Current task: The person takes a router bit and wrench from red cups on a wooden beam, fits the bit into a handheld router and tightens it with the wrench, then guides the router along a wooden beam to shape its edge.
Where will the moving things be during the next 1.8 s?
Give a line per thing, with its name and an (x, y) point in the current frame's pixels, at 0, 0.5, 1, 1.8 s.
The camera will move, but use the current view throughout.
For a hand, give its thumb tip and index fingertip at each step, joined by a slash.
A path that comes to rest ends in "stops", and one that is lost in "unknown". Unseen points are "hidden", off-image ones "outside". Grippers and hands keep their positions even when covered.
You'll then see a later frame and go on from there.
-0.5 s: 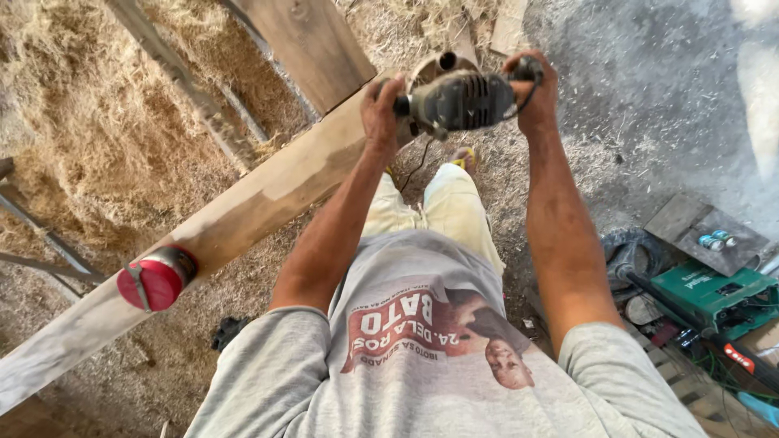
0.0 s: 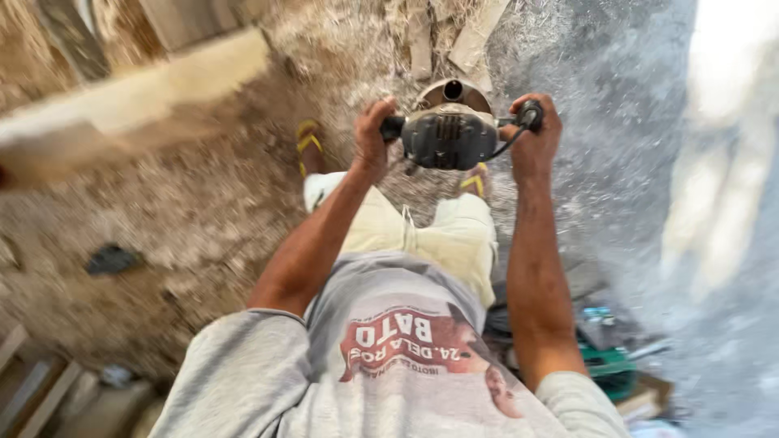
olive and black handheld router: (449, 130) (503, 140) (492, 142) (321, 165)
left hand: (392, 87)/(394, 94) (441, 119)/(447, 120) (434, 125)/(439, 126) (227, 167)/(210, 108)
right hand: (502, 130)/(516, 105) (552, 128)/(563, 101) (535, 129)/(544, 106) (384, 144)/(400, 120)

